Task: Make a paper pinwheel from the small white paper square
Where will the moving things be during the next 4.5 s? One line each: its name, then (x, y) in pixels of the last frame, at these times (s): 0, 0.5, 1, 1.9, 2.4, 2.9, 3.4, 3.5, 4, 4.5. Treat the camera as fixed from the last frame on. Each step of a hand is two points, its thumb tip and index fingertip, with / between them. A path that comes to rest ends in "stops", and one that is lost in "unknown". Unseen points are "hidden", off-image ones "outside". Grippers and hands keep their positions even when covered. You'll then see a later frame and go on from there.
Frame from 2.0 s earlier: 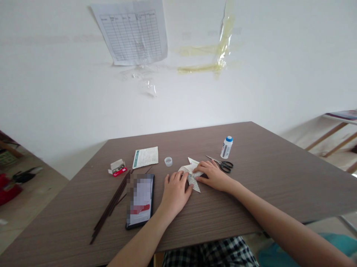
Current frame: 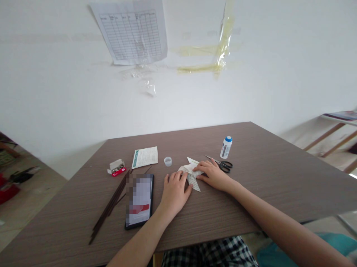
white paper pinwheel: (192, 175) (192, 174) (192, 176) (195, 173) (197, 173) (197, 174) (198, 174) (198, 175) (199, 180) (200, 182)
glue bottle with blue top: (226, 148) (226, 148) (226, 148) (226, 148) (226, 148) (226, 147) (222, 148) (217, 152) (203, 160) (199, 165)
right hand: (197, 176)/(190, 174) (196, 177)/(191, 173) (198, 174)/(190, 169) (203, 171)/(198, 161) (225, 150)/(221, 141) (227, 151)/(219, 142) (221, 152)/(221, 136) (212, 154)/(213, 141) (195, 164)/(203, 169) (192, 171)/(200, 172)

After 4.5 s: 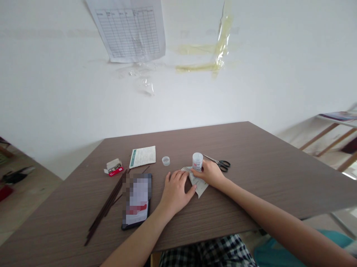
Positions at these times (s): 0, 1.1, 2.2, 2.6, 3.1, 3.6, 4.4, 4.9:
white paper pinwheel: (198, 181) (198, 178) (198, 177) (197, 177) (196, 176) (191, 175) stops
glue bottle with blue top: (197, 164) (210, 155) (224, 147) stops
left hand: (192, 185)/(191, 175) (193, 185)/(191, 176) (192, 185)/(190, 177) (192, 185)/(190, 176) (189, 184)/(188, 175) (185, 182)/(185, 173) (186, 181)/(186, 175) (189, 183)/(186, 177)
right hand: (190, 170)/(199, 171) (199, 158)/(199, 158) (224, 151)/(216, 145) (223, 149)/(215, 145) (203, 164)/(199, 165) (196, 191)/(193, 183) (195, 172)/(195, 174) (194, 171)/(195, 173)

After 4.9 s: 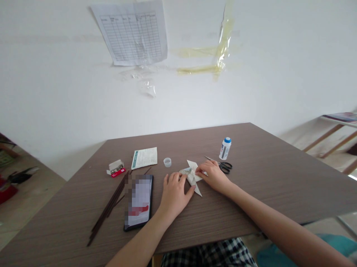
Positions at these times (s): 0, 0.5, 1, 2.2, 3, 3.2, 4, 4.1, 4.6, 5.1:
right hand: (195, 173)/(196, 175) (195, 174)/(197, 177) (194, 176)/(196, 179) (196, 176)/(195, 178) (197, 177)/(191, 176) (198, 179)/(191, 174) (199, 177)/(191, 177) (199, 177)/(191, 178) (199, 178)/(192, 178) (198, 180)/(192, 179)

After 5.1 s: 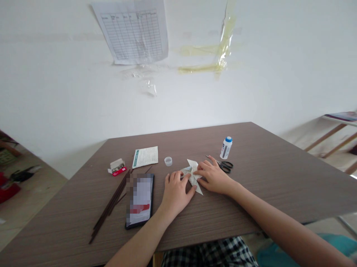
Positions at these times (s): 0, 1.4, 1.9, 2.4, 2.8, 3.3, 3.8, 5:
left hand: (192, 185)/(191, 177) (193, 186)/(190, 176) (192, 186)/(191, 176) (191, 179)/(191, 171) stops

